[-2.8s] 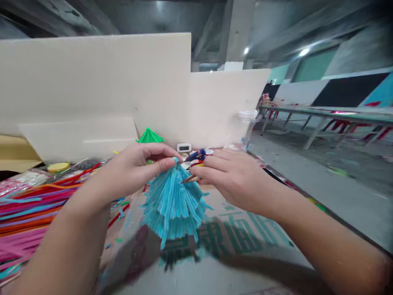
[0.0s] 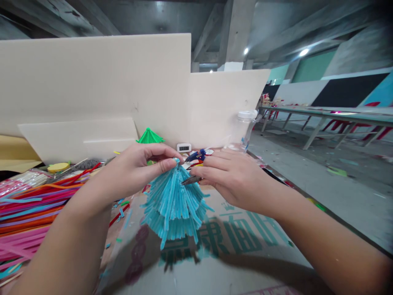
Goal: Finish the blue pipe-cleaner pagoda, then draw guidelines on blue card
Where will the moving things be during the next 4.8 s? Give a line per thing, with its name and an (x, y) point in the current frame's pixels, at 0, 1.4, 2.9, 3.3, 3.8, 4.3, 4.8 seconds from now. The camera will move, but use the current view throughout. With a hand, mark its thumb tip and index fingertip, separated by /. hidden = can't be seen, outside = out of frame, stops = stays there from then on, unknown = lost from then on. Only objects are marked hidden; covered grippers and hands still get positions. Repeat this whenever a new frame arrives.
right hand: (200, 178)/(192, 175) (202, 178)/(193, 172) (202, 175)/(190, 171) (205, 171)/(192, 169) (204, 172)/(191, 169) (201, 175)/(190, 170) (205, 172)/(190, 169)

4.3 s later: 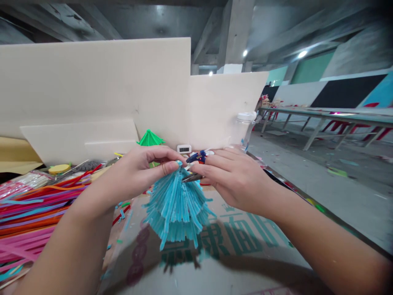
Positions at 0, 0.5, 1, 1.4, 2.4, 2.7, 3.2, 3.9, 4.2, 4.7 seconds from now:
right hand: (202, 176)/(191, 171) (206, 173)/(192, 170) (208, 171)/(192, 170) (204, 179)/(194, 173) (206, 178)/(195, 171) (204, 183)/(196, 178) stops

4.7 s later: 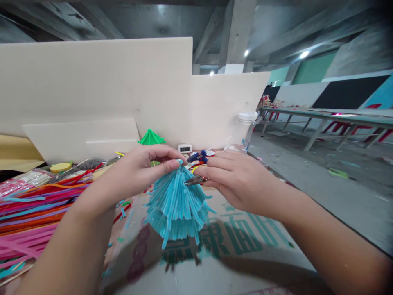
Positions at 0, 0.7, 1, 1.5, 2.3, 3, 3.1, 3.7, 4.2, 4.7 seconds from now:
right hand: (204, 181)/(195, 178) (204, 182)/(196, 177) (204, 181)/(196, 176) (204, 180)/(196, 179) (204, 181)/(195, 177) (205, 179)/(193, 172) (205, 180)/(193, 173) (206, 178)/(195, 172) (206, 176)/(195, 172) (208, 173)/(194, 171)

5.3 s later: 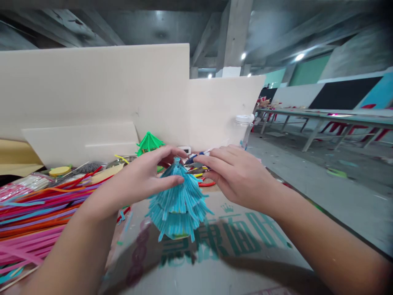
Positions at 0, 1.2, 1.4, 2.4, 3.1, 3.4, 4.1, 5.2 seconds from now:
small metal pliers: (198, 170) (193, 174) (193, 175) (195, 175) (192, 177) (192, 178) (192, 178) (196, 171)
left hand: (183, 179)/(187, 159) (182, 165)/(183, 169) (183, 165)/(184, 169) (182, 166)/(183, 169) (183, 168)/(188, 169) (184, 167)/(187, 169) (184, 168)/(187, 170) (184, 164)/(189, 164)
right hand: (207, 169)/(196, 162) (198, 175)/(191, 166) (196, 176)/(190, 167) (198, 176)/(191, 168) (195, 179)/(190, 169) (197, 178)/(190, 169) (197, 179)/(191, 170) (202, 170)/(193, 166)

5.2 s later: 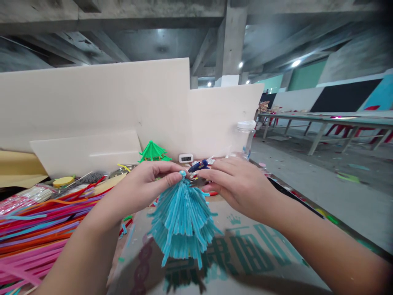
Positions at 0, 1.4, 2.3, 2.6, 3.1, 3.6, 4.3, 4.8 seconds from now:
small metal pliers: (200, 182) (201, 184) (203, 184) (200, 185) (203, 182) (202, 182) (211, 169) (214, 180)
left hand: (187, 175)/(192, 174) (187, 177)/(192, 176) (182, 174)/(186, 179) (184, 176)/(190, 179) (181, 172)/(186, 177) (179, 169)/(187, 168) (170, 158)/(167, 170) (142, 162)/(152, 167)
right hand: (205, 181)/(196, 176) (206, 182)/(197, 177) (208, 183)/(198, 177) (204, 184)/(196, 177) (209, 179)/(198, 171) (208, 181)/(196, 174) (215, 170)/(206, 159) (218, 186)/(209, 173)

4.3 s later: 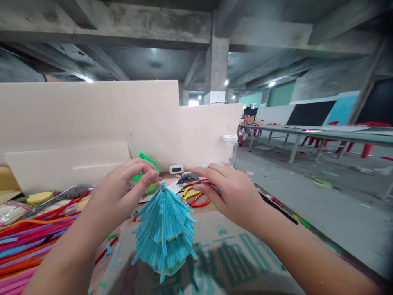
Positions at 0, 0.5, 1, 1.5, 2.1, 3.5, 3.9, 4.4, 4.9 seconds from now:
blue pipe-cleaner pagoda: (164, 230) (164, 230) (163, 228) (162, 228) (159, 232) (165, 238) (165, 240) stops
small metal pliers: (195, 182) (199, 192) (207, 230) (213, 237) (214, 220) (182, 202) (180, 204) stops
left hand: (157, 173)/(155, 184) (131, 176)/(141, 181) (164, 180)/(169, 180) (164, 180)/(170, 179) (163, 182)/(167, 188) (168, 190)/(170, 193) (170, 191)/(172, 195) stops
right hand: (198, 183)/(191, 172) (201, 197)/(194, 185) (209, 233)/(203, 227) (215, 240)/(209, 233) (214, 224)/(209, 218) (186, 206)/(184, 199) (184, 207)/(180, 199) stops

